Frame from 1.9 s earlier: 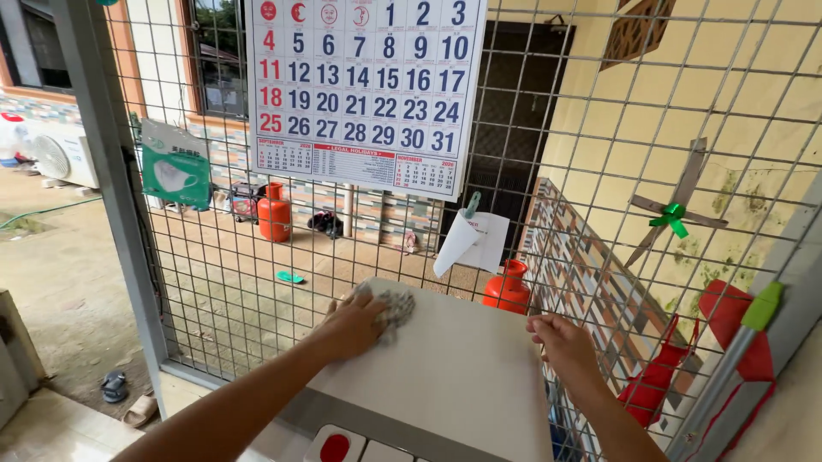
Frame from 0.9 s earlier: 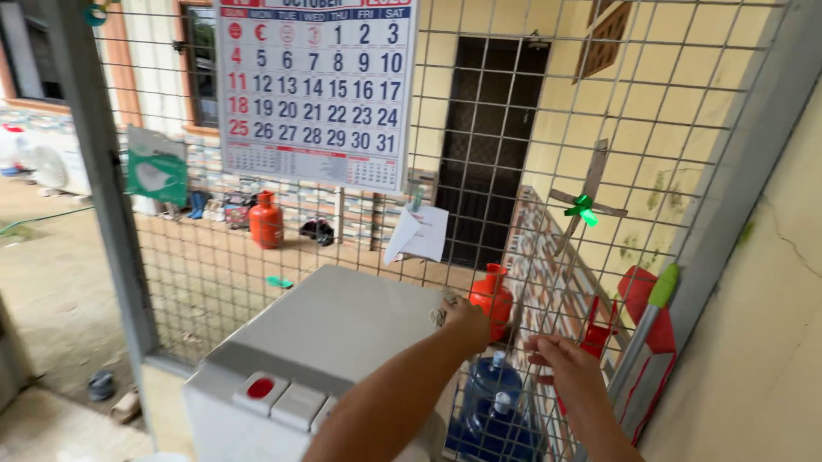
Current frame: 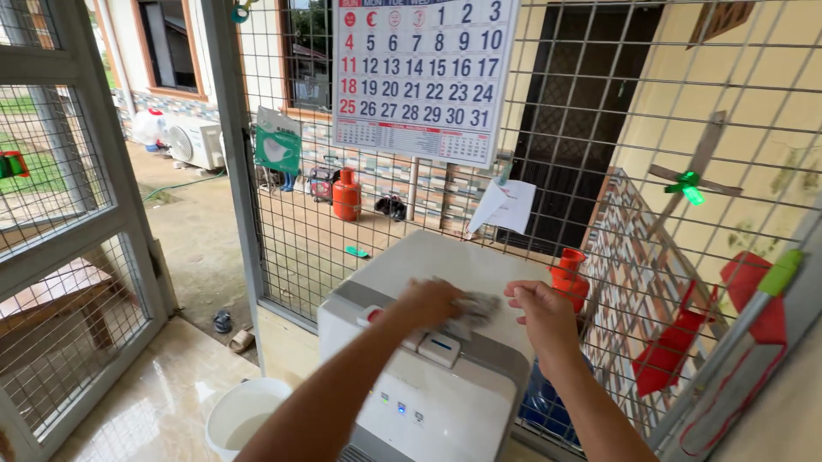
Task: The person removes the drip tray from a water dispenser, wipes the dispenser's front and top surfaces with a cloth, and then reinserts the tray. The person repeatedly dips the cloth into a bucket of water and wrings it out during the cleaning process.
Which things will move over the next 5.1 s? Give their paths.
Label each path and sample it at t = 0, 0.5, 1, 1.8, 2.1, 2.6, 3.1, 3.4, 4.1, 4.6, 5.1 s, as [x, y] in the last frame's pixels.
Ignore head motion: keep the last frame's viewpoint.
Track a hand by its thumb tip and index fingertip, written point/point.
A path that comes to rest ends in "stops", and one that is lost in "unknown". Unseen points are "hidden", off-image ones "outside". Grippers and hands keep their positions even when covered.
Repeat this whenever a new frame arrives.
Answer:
gray cleaning cloth: [470, 312] [364, 249] [442, 257] [431, 257] [469, 260] [502, 322] [504, 386] [450, 432] [451, 396] [364, 357] [341, 384]
left hand: [461, 312]/[459, 301] [371, 245]/[374, 238] [446, 259]/[451, 250] [435, 271]/[443, 263] [486, 275]/[488, 266] [558, 366]/[556, 347] [523, 445]/[545, 414] [466, 461]/[468, 415] [471, 405]/[465, 378] [370, 374]/[362, 354] [361, 390]/[366, 389]
right hand: [520, 290]/[508, 288] [496, 288]/[490, 288] [488, 308]/[493, 298] [499, 297]/[499, 290] [564, 298]/[550, 291] [628, 347]/[609, 336] [566, 346]/[554, 340] [528, 372]/[520, 361] [506, 390]/[508, 381] [428, 428]/[427, 414] [412, 461]/[413, 452]

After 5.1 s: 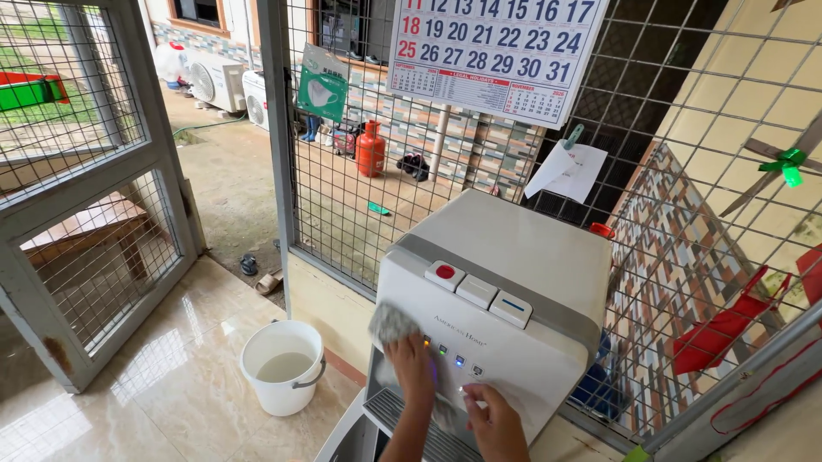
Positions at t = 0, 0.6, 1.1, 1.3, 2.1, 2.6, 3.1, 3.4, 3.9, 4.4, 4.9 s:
gray cleaning cloth: [396, 329] [404, 304] [398, 360] [409, 388] [416, 401] [399, 378] [423, 397] [413, 369] [453, 285] [499, 311] [425, 284]
left hand: [416, 336]/[417, 335] [381, 259]/[381, 255] [377, 322]/[390, 316] [366, 329]/[381, 318] [406, 349]/[412, 352] [398, 292]/[408, 295] [391, 359]/[373, 324] [406, 353]/[404, 334] [479, 305]/[506, 296] [503, 328]/[521, 306] [473, 279]/[482, 269]
right hand: [466, 399]/[466, 392] [432, 392]/[431, 385] [427, 398]/[439, 379] [454, 370]/[446, 368] [461, 357]/[450, 359] [432, 396]/[434, 376] [455, 367]/[434, 359] [445, 362]/[429, 346] [526, 337]/[544, 315] [527, 340]/[545, 315] [527, 345]/[545, 314]

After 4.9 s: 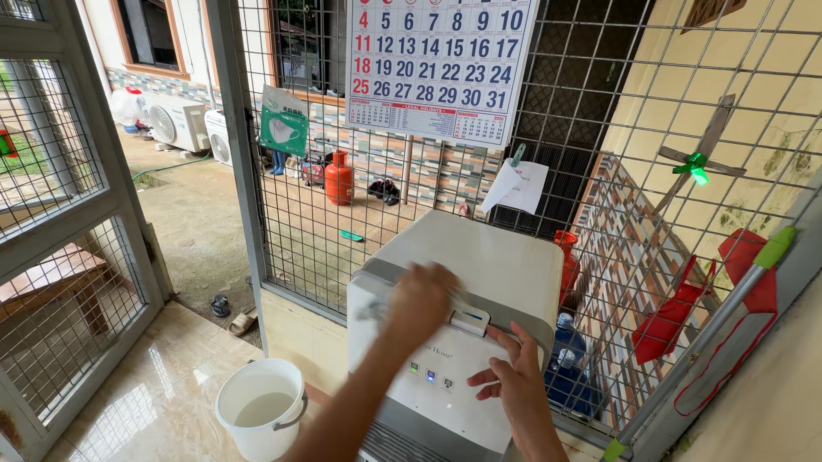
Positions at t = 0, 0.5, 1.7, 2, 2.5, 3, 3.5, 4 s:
gray cleaning cloth: [392, 305] [389, 287] [479, 435] [446, 381] [454, 382] [397, 386] [339, 310] [395, 404]
left hand: [439, 295]/[447, 284] [405, 304]/[405, 270] outside/[521, 434] [471, 400]/[464, 365] [483, 398]/[473, 362] [411, 387]/[387, 366] [356, 311]/[342, 289] [374, 394]/[385, 376]
right hand: [496, 355]/[512, 323] [503, 360]/[518, 328] [584, 411]/[573, 399] [557, 411]/[543, 399] [534, 438]/[525, 432] outside/[512, 457] outside outside

